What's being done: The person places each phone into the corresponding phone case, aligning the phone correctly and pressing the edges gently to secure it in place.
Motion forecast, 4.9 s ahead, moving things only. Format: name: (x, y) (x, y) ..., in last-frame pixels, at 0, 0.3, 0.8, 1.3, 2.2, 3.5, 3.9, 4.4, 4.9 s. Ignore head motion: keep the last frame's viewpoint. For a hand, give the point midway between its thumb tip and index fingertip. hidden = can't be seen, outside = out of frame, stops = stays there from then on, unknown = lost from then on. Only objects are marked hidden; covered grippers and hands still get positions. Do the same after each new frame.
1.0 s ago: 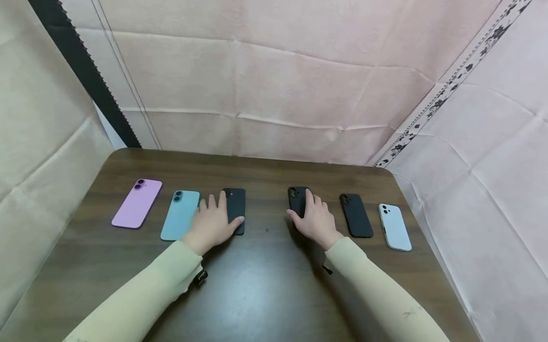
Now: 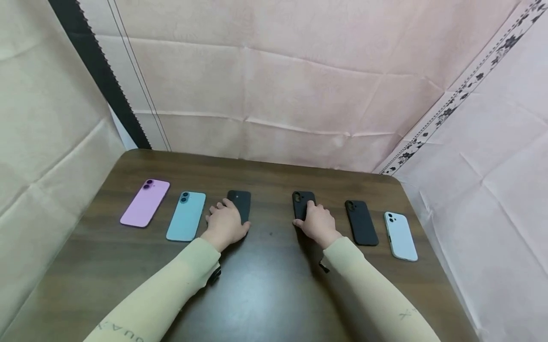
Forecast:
black phone: (239, 210) (238, 209) (238, 206) (240, 206) (229, 210) (234, 214) (239, 213) (246, 214) (251, 216)
black phone case: (304, 209) (303, 209) (302, 211) (300, 211) (303, 212) (306, 218) (301, 215) (289, 210) (277, 214)
left hand: (234, 210) (232, 211) (232, 212) (233, 208) (223, 209) (231, 204) (235, 207) (239, 207) (244, 208)
right hand: (300, 212) (299, 213) (300, 215) (300, 215) (305, 213) (309, 209) (306, 206) (295, 205) (282, 210)

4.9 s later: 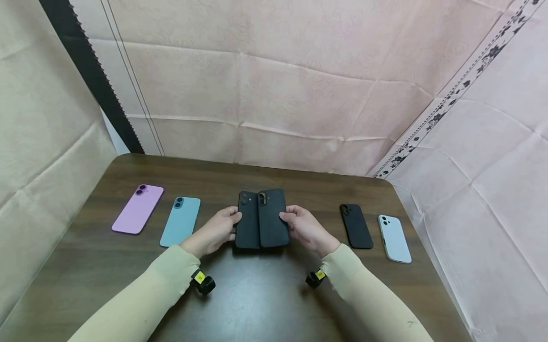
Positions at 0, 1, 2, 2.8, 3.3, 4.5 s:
black phone: (247, 220) (250, 221) (261, 225) stops
black phone case: (273, 218) (265, 222) (263, 225) stops
left hand: (240, 212) (251, 214) (256, 218) (251, 219) stops

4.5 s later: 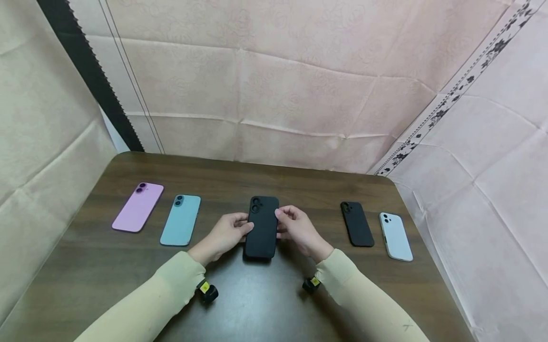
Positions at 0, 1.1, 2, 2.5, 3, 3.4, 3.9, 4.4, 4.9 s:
left hand: (249, 219) (251, 223) (248, 208) stops

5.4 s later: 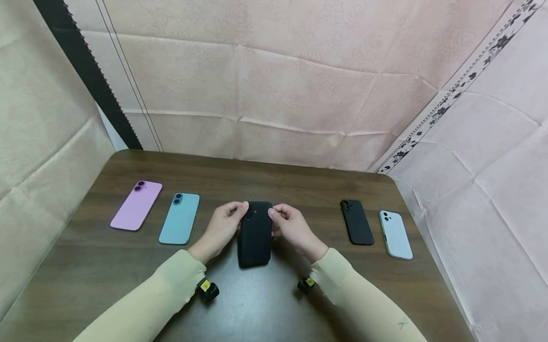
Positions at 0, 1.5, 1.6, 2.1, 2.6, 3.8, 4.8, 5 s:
black phone: (255, 234) (254, 218) (253, 215) (251, 213) (255, 208) (260, 203) stops
black phone case: (255, 234) (254, 218) (253, 215) (251, 213) (255, 208) (260, 203) stops
left hand: (247, 206) (244, 204) (242, 202) (240, 201) (247, 208) (252, 216) (250, 221) (251, 221)
right hand: (266, 213) (264, 218) (262, 221) (260, 227) (265, 220) (269, 217) (268, 210) (268, 210)

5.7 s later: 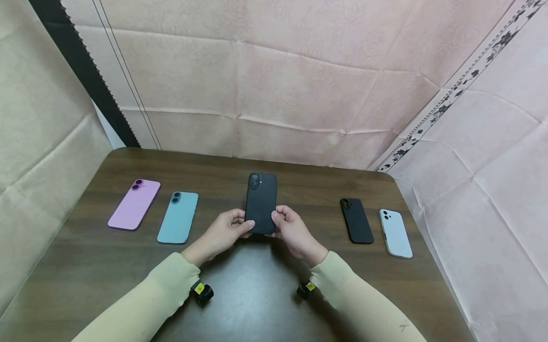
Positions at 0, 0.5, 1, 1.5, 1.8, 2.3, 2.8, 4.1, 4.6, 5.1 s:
black phone: (261, 203) (254, 206) (254, 206) (256, 211) (255, 213) (254, 216) (251, 222) stops
black phone case: (261, 203) (254, 206) (254, 206) (256, 211) (255, 213) (254, 216) (251, 222) stops
left hand: (251, 221) (243, 209) (242, 208) (245, 212) (243, 210) (240, 210) (237, 214) (241, 220) stops
right hand: (268, 214) (259, 218) (258, 215) (265, 212) (264, 215) (262, 216) (262, 218) (261, 221) stops

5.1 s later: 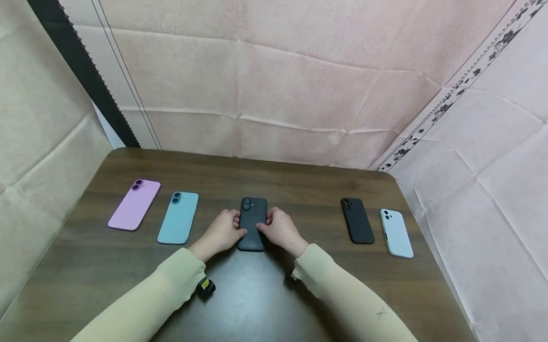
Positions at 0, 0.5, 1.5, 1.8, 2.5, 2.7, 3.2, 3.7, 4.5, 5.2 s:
teal phone: (178, 218) (178, 218) (178, 218) (178, 218) (178, 218) (178, 218) (178, 218) (182, 219) (185, 217) (190, 213)
left hand: (241, 223) (241, 224) (241, 224) (241, 223) (205, 209) (192, 207) (183, 211) (179, 216) stops
right hand: (260, 223) (260, 223) (259, 223) (260, 222) (313, 209) (332, 208) (354, 210) stops

